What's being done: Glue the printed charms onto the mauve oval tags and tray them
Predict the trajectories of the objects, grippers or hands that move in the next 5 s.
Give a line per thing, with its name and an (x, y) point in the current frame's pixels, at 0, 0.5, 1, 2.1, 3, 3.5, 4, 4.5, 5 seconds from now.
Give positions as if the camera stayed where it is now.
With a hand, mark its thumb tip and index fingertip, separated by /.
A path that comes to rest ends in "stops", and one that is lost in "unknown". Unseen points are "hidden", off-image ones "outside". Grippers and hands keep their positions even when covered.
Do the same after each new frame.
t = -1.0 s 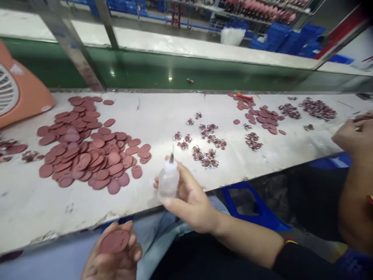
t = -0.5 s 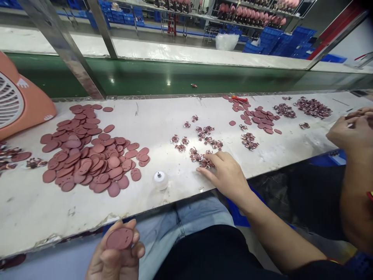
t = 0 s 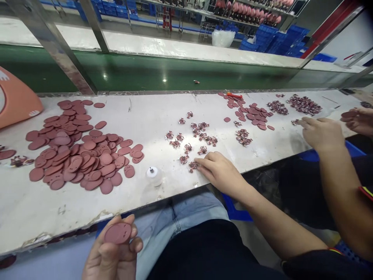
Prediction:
mauve oval tag: (121, 235) (129, 232) (150, 238) (145, 245) (141, 248) (141, 246) (140, 249) (134, 258) (127, 263)
small printed charm: (194, 166) (187, 163) (187, 208) (149, 242) (146, 250) (145, 249) (145, 251) (138, 261) (133, 265)
right hand: (200, 167)/(195, 162) (193, 171)/(184, 171) (189, 210)/(178, 206) (156, 240)/(149, 243) (152, 246)/(146, 254) (153, 247)/(147, 259) (150, 250)/(143, 258) (144, 258)/(135, 270) outside/(115, 264)

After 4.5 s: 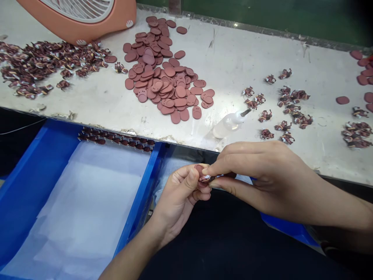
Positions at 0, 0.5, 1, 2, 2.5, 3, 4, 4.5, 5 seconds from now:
mauve oval tag: (201, 175) (196, 175) (182, 155) hidden hidden hidden hidden hidden hidden
small printed charm: (207, 179) (201, 179) (177, 167) (96, 149) stops
left hand: (201, 168)/(205, 178) (190, 167)/(204, 177) (165, 172)/(171, 165) (102, 146)/(97, 145) stops
right hand: (217, 179)/(208, 183) (209, 191)/(198, 168) (188, 171)/(184, 165) (213, 173)/(209, 172) (217, 168)/(213, 168) (218, 167)/(213, 168) (221, 167)/(214, 166) stops

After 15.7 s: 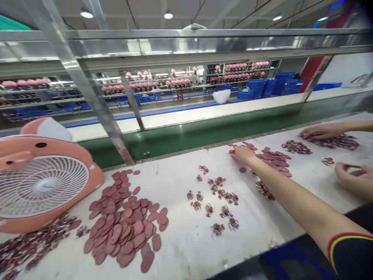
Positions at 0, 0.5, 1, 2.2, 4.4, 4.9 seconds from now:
clear glue bottle: hidden hidden outside (230, 252) (252, 262) (239, 244)
small printed charm: hidden (156, 153) (202, 172) (205, 168) stops
right hand: (228, 155)/(230, 150) (154, 156)/(154, 151) (187, 190)/(185, 182) (228, 273)/(219, 260) (262, 239)/(236, 247) (249, 232)/(225, 234)

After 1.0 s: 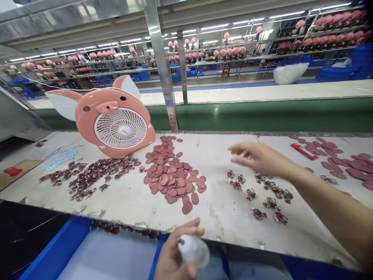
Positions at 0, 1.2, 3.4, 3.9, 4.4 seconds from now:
clear glue bottle: (194, 250) (276, 234) (315, 255) (298, 233) (305, 250)
left hand: (202, 267)/(204, 230) (192, 240)/(198, 231) unknown
right hand: (230, 165)/(227, 158) (269, 248)/(257, 234) (344, 243)/(289, 234) (322, 228)/(274, 217) (314, 252)/(280, 230)

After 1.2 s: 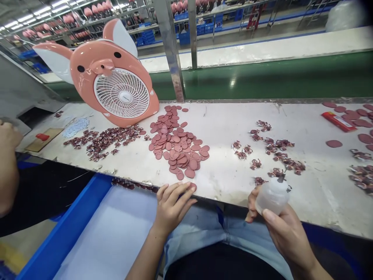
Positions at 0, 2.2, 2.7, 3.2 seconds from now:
clear glue bottle: (272, 198) (311, 217) (299, 197) (302, 211)
right hand: (262, 208)/(252, 197) (353, 209)/(287, 197) (330, 194)/(275, 183) (312, 213)/(278, 193)

